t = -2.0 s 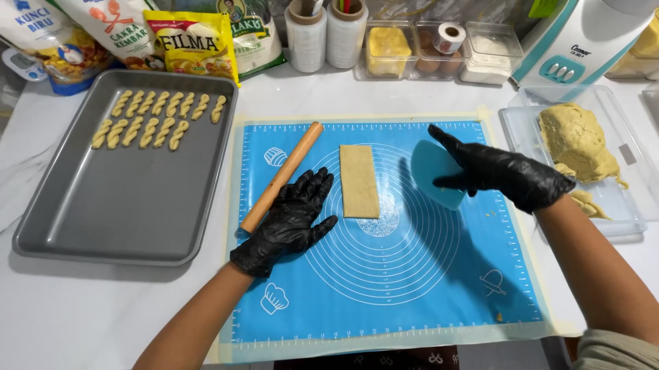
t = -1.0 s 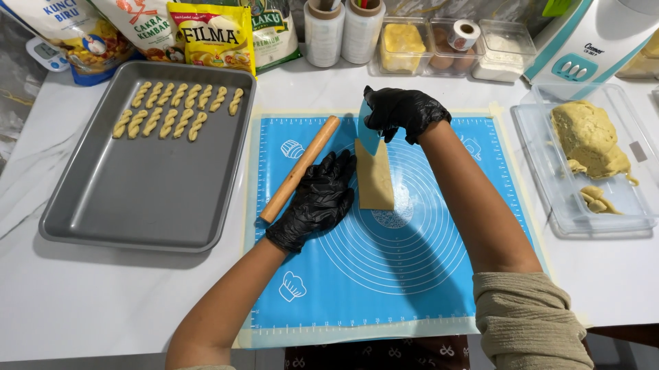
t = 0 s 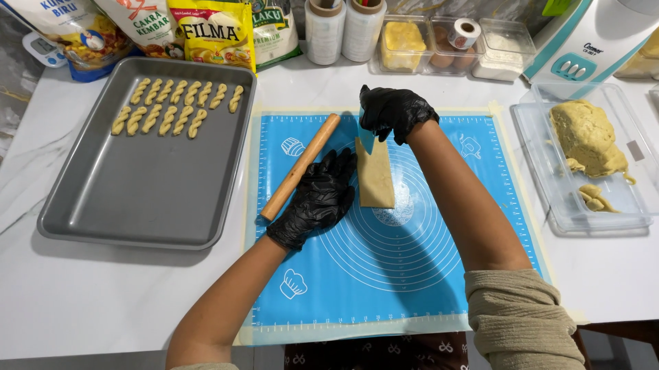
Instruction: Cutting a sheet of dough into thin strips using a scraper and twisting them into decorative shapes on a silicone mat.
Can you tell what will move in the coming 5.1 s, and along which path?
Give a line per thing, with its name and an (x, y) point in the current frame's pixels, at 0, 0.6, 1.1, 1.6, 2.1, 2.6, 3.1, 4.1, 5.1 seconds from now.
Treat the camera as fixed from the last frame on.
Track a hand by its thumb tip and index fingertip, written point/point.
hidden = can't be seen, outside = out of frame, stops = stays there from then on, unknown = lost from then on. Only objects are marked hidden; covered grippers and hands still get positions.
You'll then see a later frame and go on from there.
blue plastic dough scraper: (367, 128) (362, 140) (362, 147) (361, 156) (365, 163) (368, 170) (374, 177) (375, 129) (373, 131)
right hand: (359, 115)/(370, 101) (360, 135)/(370, 107) (357, 146)/(365, 108) (357, 157)/(371, 135) (352, 178)/(358, 162) (366, 184)/(365, 183) (371, 175)/(363, 192) (368, 138)/(378, 115) (359, 158)/(375, 134)

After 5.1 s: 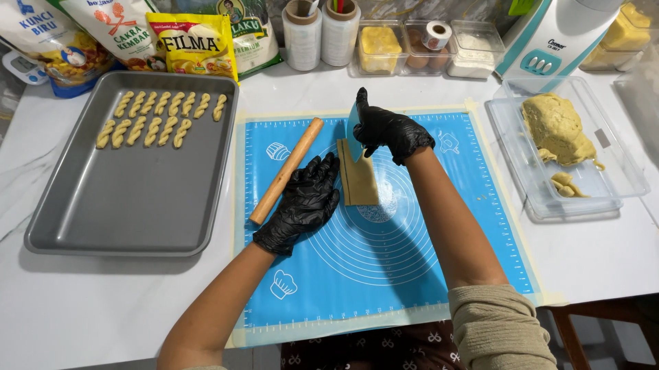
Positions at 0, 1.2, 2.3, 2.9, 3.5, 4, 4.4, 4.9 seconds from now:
blue plastic dough scraper: (354, 132) (349, 129) (359, 154) (355, 172) (382, 166) (359, 132) stops
right hand: (342, 158)/(357, 134) (347, 143)/(351, 119) (356, 167)/(361, 149) (370, 192)/(359, 163) (382, 192)/(399, 128) (359, 134)/(369, 115) (352, 138)/(361, 139) (348, 151)/(348, 133)

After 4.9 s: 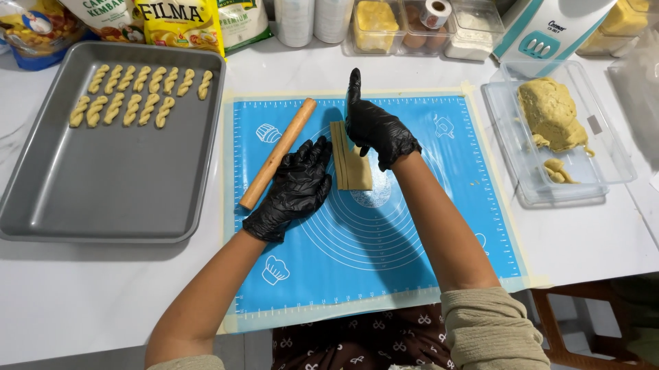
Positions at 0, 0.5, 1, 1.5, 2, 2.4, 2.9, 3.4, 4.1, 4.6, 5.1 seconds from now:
blue plastic dough scraper: (349, 113) (349, 115) (351, 128) (354, 139) (357, 147) (359, 149) (354, 163) (386, 156) (357, 116) stops
right hand: (342, 133)/(342, 114) (348, 127)/(350, 112) (346, 148)/(346, 120) (352, 140)/(359, 126) (353, 162)/(360, 140) (362, 167)/(366, 146) (357, 172)/(356, 198) (382, 168)/(384, 141) (353, 118)/(362, 113) (336, 118)/(347, 134) (352, 134)/(351, 110)

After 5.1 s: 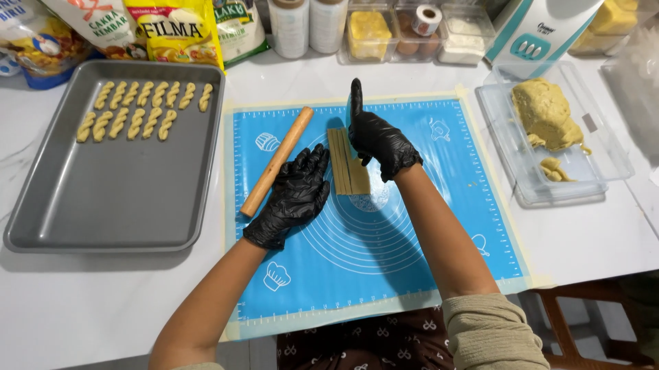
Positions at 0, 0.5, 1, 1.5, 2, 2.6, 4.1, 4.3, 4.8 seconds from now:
blue plastic dough scraper: (350, 123) (348, 124) (349, 131) (354, 144) (355, 146) (358, 158) (357, 117) stops
right hand: (348, 140)/(347, 117) (342, 120)/(346, 114) (343, 142)/(343, 136) (347, 148)/(355, 143) (351, 158)/(352, 146) (357, 169)/(357, 159) (356, 126)/(360, 95) (353, 126)/(357, 113) (345, 122)/(349, 122)

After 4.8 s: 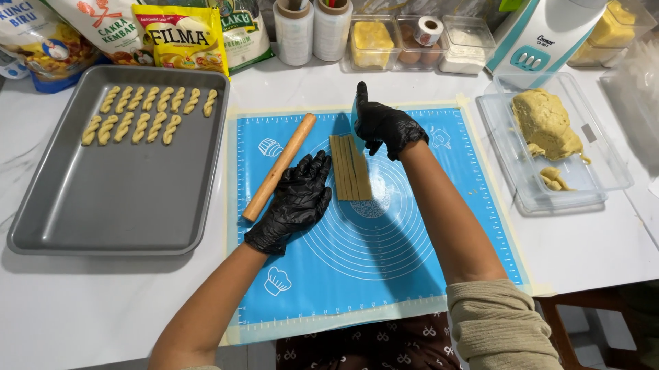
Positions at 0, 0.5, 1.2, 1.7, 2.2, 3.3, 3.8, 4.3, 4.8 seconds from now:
blue plastic dough scraper: (356, 123) (351, 126) (359, 140) (360, 142) (361, 159) (376, 191) (374, 137) (364, 125) (362, 125)
right hand: (348, 129)/(351, 129) (343, 142)/(340, 133) (355, 154)/(355, 146) (361, 151)/(361, 144) (358, 170)/(359, 168) (378, 190)/(378, 197) (373, 148)/(376, 131) (361, 125)/(372, 128) (353, 129)/(357, 135)

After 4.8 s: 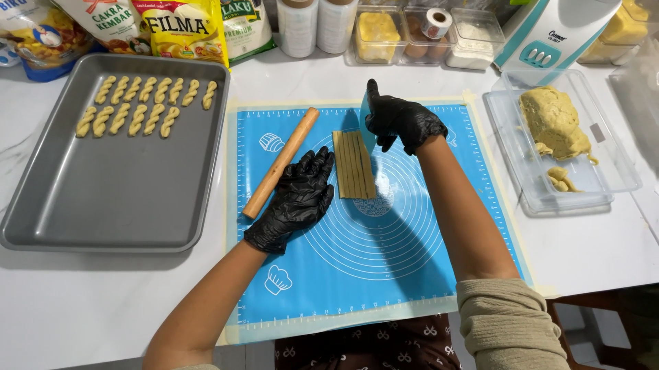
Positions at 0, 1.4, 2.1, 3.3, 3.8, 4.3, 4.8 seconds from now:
blue plastic dough scraper: (367, 122) (367, 125) (368, 136) (369, 151) (374, 156) (377, 173) (382, 189)
right hand: (357, 127)/(361, 133) (369, 134)/(366, 121) (364, 153)/(359, 154) (365, 155)/(361, 179) (374, 167)/(371, 178) (372, 175)/(373, 191) (390, 210)/(379, 208)

